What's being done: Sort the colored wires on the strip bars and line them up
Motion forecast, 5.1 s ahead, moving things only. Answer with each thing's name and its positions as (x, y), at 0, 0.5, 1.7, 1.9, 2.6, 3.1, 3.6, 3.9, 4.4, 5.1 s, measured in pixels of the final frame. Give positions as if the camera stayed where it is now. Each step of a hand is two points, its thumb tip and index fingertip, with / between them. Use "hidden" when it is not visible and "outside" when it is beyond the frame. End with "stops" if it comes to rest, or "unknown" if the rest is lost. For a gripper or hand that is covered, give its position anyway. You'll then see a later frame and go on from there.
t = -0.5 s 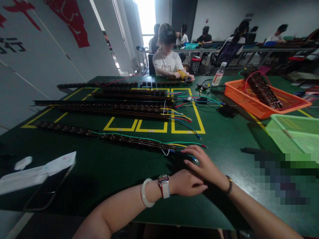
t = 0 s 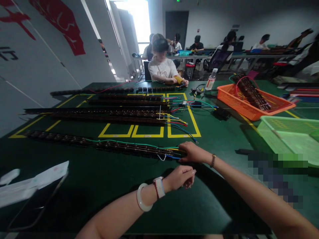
bunch of colored wires on a black strip bar: (175, 152) (175, 152) (171, 151) (174, 152) (178, 154) (180, 155) (182, 155) stops
left hand: (196, 171)/(193, 182) (187, 158)/(196, 170) (177, 150)/(180, 149) (177, 150)/(181, 151) (177, 150)/(182, 153) (179, 151)/(182, 152) (177, 149)/(181, 153) (178, 150)/(182, 152) stops
right hand: (180, 161)/(179, 152) (179, 158)/(185, 160) (179, 160)/(174, 151) (186, 158)/(183, 154) (191, 162)/(190, 160) (195, 165)/(195, 162) (198, 166)/(200, 167) (202, 159)/(202, 159) (197, 146)/(197, 148) (197, 134)/(196, 133)

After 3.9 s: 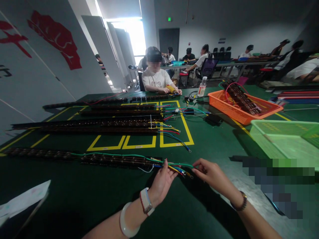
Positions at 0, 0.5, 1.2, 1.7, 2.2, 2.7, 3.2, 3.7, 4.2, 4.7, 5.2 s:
left hand: (168, 161)/(173, 163) (169, 162)/(174, 164) (169, 162)/(174, 164) (169, 161)/(173, 164) (169, 161)/(174, 164) (169, 161)/(174, 164) (168, 161)/(175, 164) (168, 157)/(175, 161) (169, 158)/(175, 162) (169, 161)/(176, 167) (169, 163)/(176, 169)
right hand: (194, 170)/(194, 169) (190, 155)/(190, 157) (189, 142)/(189, 141) (190, 159)/(194, 159) (185, 181)/(189, 175) (185, 175)/(188, 177) (186, 161)/(189, 167) (185, 158)/(188, 165) (185, 171)/(191, 176) (188, 165)/(194, 174) (187, 166)/(195, 173)

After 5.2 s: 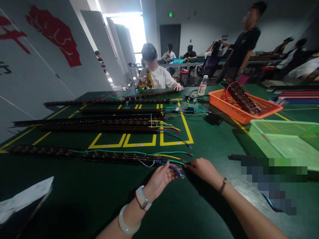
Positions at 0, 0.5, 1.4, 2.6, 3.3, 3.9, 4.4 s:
bunch of colored wires on a black strip bar: (171, 161) (171, 161) (170, 159) (164, 160) (161, 162) (171, 166) (172, 166)
left hand: (168, 161)/(176, 167) (170, 162)/(175, 166) (178, 169)/(182, 180) (170, 163)/(178, 165) (167, 162)/(169, 162) (168, 161)/(171, 164) (168, 161)/(173, 162)
right hand: (186, 165)/(193, 172) (179, 170)/(183, 180) (178, 160)/(182, 161) (170, 162)/(174, 163) (171, 171)/(168, 165) (191, 182)/(195, 185) (195, 167)/(201, 174)

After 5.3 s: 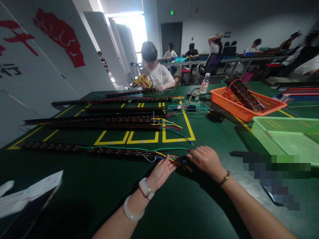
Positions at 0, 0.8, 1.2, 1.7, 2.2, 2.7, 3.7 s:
right hand: (188, 157)/(192, 157) (186, 158)/(189, 162) (184, 150)/(188, 159) (184, 153)/(189, 159) (186, 167)/(192, 174) (188, 157)/(193, 163) (178, 168)/(185, 178)

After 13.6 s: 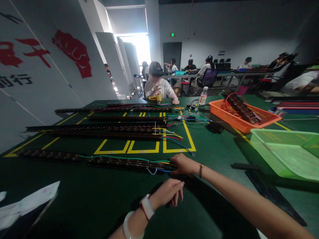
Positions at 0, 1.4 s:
left hand: (185, 182)/(183, 198) (171, 168)/(173, 165)

